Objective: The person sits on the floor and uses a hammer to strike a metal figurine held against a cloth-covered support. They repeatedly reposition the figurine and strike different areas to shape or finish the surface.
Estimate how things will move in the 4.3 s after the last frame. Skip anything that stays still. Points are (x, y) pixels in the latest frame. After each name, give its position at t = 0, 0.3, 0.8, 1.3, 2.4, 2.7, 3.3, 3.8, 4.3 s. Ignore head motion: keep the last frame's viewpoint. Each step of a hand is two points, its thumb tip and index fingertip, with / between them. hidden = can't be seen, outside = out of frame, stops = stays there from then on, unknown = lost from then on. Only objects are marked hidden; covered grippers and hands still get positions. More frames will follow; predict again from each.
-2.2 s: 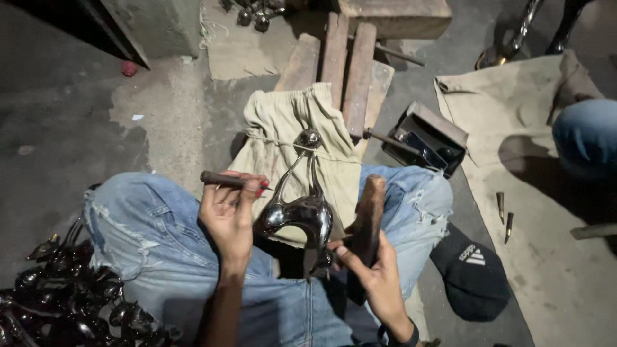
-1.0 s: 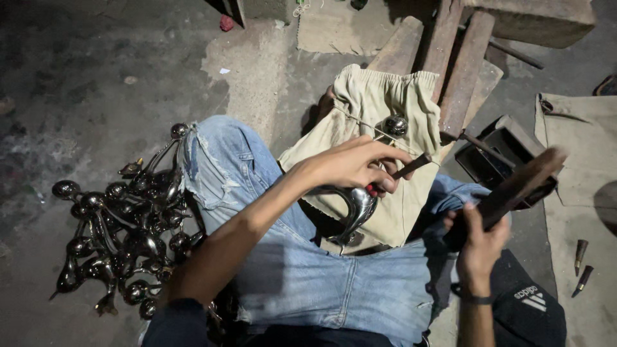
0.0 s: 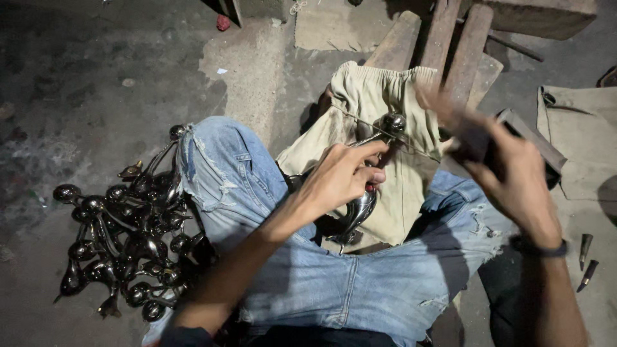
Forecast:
wooden mallet stick: (458, 125) (421, 129) (410, 94) (416, 102) (468, 217) (456, 214) (453, 208) (470, 194) (502, 187)
metal chisel with red band: (376, 159) (376, 156) (360, 152) (373, 157) (382, 143) (382, 159) (391, 157) (398, 171) (401, 180)
left hand: (376, 171)/(386, 148) (365, 169)/(371, 144) (359, 171)/(359, 152) (372, 167)/(372, 141) (384, 164)/(392, 147) (379, 183)/(386, 165) (382, 183)/(398, 149) (385, 187)/(406, 162) (382, 191)/(408, 174)
right hand: (458, 165)/(468, 121) (463, 138)/(450, 103) (458, 123)/(435, 69) (458, 132)/(441, 100) (433, 218)/(440, 211) (429, 225)/(447, 202) (428, 222)/(447, 208) (440, 207)/(453, 197) (461, 200)/(493, 175)

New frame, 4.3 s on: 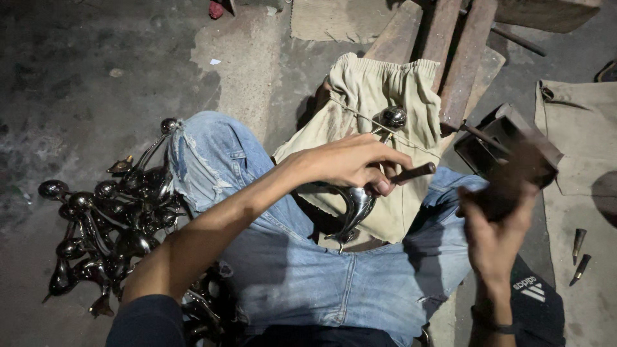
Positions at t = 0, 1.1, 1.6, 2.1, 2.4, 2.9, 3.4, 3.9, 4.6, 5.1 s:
wooden mallet stick: (509, 183) (484, 178) (487, 163) (448, 164) (462, 153) (432, 130) (412, 109) (360, 76) (395, 59) (419, 40)
metal chisel with red band: (405, 176) (408, 172) (407, 171) (401, 162) (397, 159) (377, 150) (364, 145) (346, 149) (344, 144) (344, 144)
left hand: (384, 187)/(412, 169) (389, 188)/(409, 178) (388, 185)/(413, 168) (387, 176)/(405, 151) (380, 174)/(394, 149) (371, 166)/(376, 135) (357, 159)/(360, 133) (352, 162)/(345, 148) (357, 158)/(346, 143) (358, 158)/(346, 145)
right hand: (466, 197)/(500, 171) (453, 195)/(479, 172) (445, 190)/(472, 155) (443, 190)/(453, 150) (447, 178)/(473, 138) (437, 159)/(439, 109) (451, 127)/(424, 83) (405, 99)/(370, 73) (420, 107)/(403, 37) (414, 86)/(419, 25)

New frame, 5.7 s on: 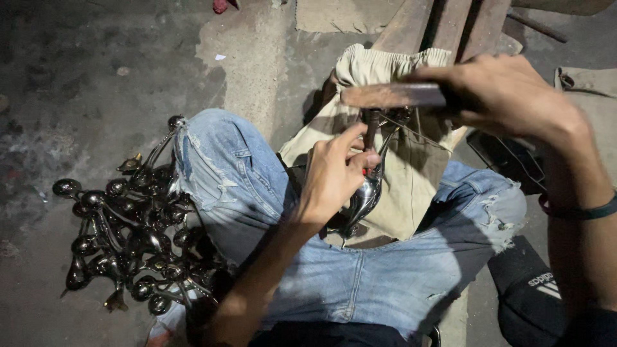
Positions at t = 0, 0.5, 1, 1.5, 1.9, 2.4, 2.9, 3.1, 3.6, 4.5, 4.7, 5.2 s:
wooden mallet stick: (410, 95) (437, 68) (433, 110) (441, 116) (452, 93) (510, 62) (452, 71) (438, 79) (432, 79) (474, 90) (533, 78) (453, 130)
metal chisel with red band: (370, 138) (378, 138) (383, 142) (385, 147) (381, 150) (387, 151) (384, 152) (376, 153) (373, 148) (386, 150) (386, 150) (391, 154)
left hand: (367, 153)/(368, 128) (378, 157)/(382, 129) (381, 161)/(384, 132) (383, 163)/(385, 133) (382, 165)/(386, 136) (381, 167)/(386, 145) (375, 168)/(379, 146) (367, 169)/(376, 150) (375, 167)/(374, 148) (387, 168)/(387, 137) (385, 169)/(389, 145) (386, 173)/(388, 148)
right hand: (444, 112)/(412, 64) (461, 113)/(434, 66) (458, 130)/(442, 79) (477, 137)/(452, 91) (443, 137)/(454, 102) (458, 95)/(486, 53) (447, 116)/(447, 59) (452, 116)/(440, 64) (466, 114)/(448, 50) (484, 130)/(486, 70) (481, 112)/(517, 58) (469, 155)/(468, 105)

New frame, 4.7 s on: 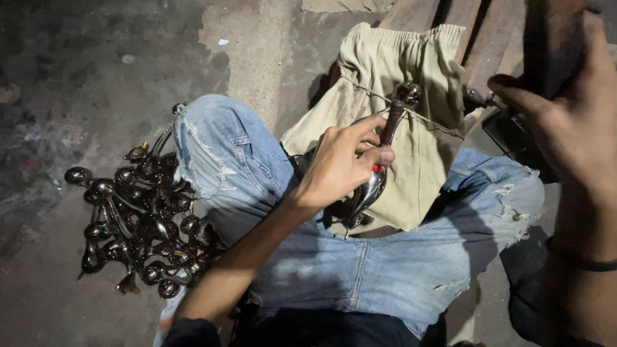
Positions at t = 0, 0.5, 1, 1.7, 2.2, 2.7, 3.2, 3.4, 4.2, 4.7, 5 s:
wooden mallet stick: (551, 48) (462, 110) (483, 127) (538, 188) (527, 217) (491, 228) (508, 202) (517, 200) (492, 190) (503, 172) (489, 167)
metal chisel with red band: (389, 132) (394, 136) (412, 144) (431, 172) (427, 178) (431, 165) (431, 170) (431, 165) (420, 128) (420, 149) (421, 150)
left hand: (387, 153)/(392, 127) (388, 157)/(391, 131) (397, 157)/(413, 130) (407, 174)/(443, 164) (398, 173)/(431, 174) (406, 175)/(438, 165) (403, 178)/(438, 174) (405, 170)/(441, 161) (399, 149)/(427, 130) (393, 157)/(427, 138) (396, 158)/(429, 143)
right hand: (492, 89)/(534, 26) (479, 137)/(479, 83) (492, 161)/(490, 107) (480, 198)/(527, 158) (475, 200)/(537, 189) (447, 219)/(464, 207) (468, 207)/(501, 186) (490, 183)/(542, 165) (461, 202)/(480, 186) (475, 188)/(488, 175) (476, 179)/(499, 147)

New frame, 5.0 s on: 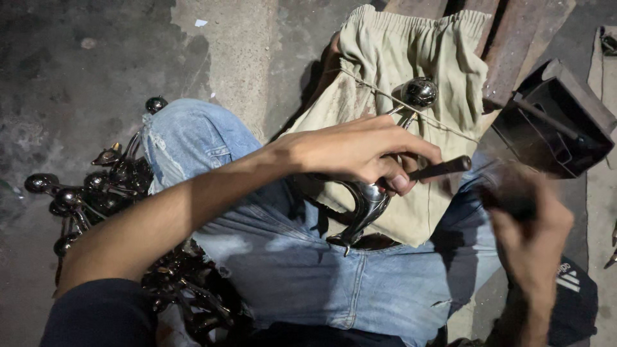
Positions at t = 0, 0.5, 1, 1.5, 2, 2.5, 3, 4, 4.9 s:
wooden mallet stick: (509, 188) (510, 167) (502, 143) (505, 69) (406, 108) (477, 147) (601, 120) (556, 180) (559, 267)
metal chisel with red band: (434, 171) (427, 167) (422, 159) (401, 152) (376, 152) (368, 146) (409, 152) (428, 175) (432, 202)
left hand: (405, 179)/(444, 162) (401, 173)/(434, 155) (380, 162)/(422, 141) (384, 172)/(385, 167) (374, 166)/(374, 156) (387, 171)/(384, 147) (391, 164)/(409, 140) (400, 186)/(424, 171) (392, 191)/(435, 187)
right hand: (492, 199)/(523, 167) (497, 191)/(521, 142) (507, 168)/(522, 123) (466, 116)/(467, 63) (475, 101)/(431, 57) (483, 180)/(489, 109) (545, 160)/(590, 110) (509, 193)/(547, 138) (529, 239)/(567, 242)

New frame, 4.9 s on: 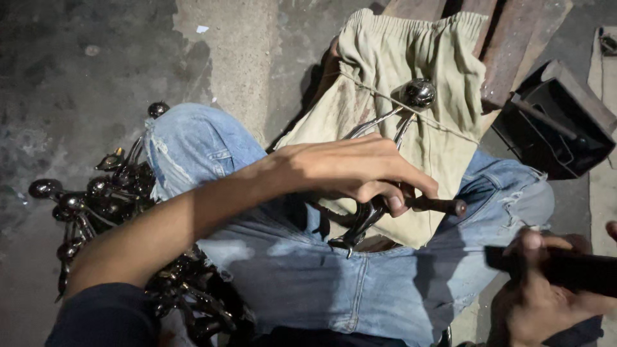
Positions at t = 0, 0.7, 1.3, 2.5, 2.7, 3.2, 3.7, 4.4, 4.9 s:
wooden mallet stick: (559, 269) (521, 232) (532, 211) (540, 196) (516, 191) (544, 137) (537, 38) (471, 60) (471, 102)
metal chisel with red band: (430, 204) (417, 127) (440, 170) (439, 174) (437, 171) (389, 124) (383, 124) (399, 127) (403, 128)
left hand: (390, 194)/(433, 189) (414, 154)/(436, 133) (425, 186)/(462, 167) (418, 186)/(453, 166) (416, 186)/(443, 172) (396, 150)/(391, 102) (395, 146)/(384, 101) (400, 148)/(402, 105) (402, 150)/(406, 118)
right hand: (529, 241)/(567, 243) (472, 235)/(507, 216) (474, 216)/(501, 201) (474, 204)/(517, 180) (470, 206)/(512, 178) (485, 166)/(516, 139) (497, 86)/(501, 16) (490, 109)/(471, 45) (497, 135)/(478, 76)

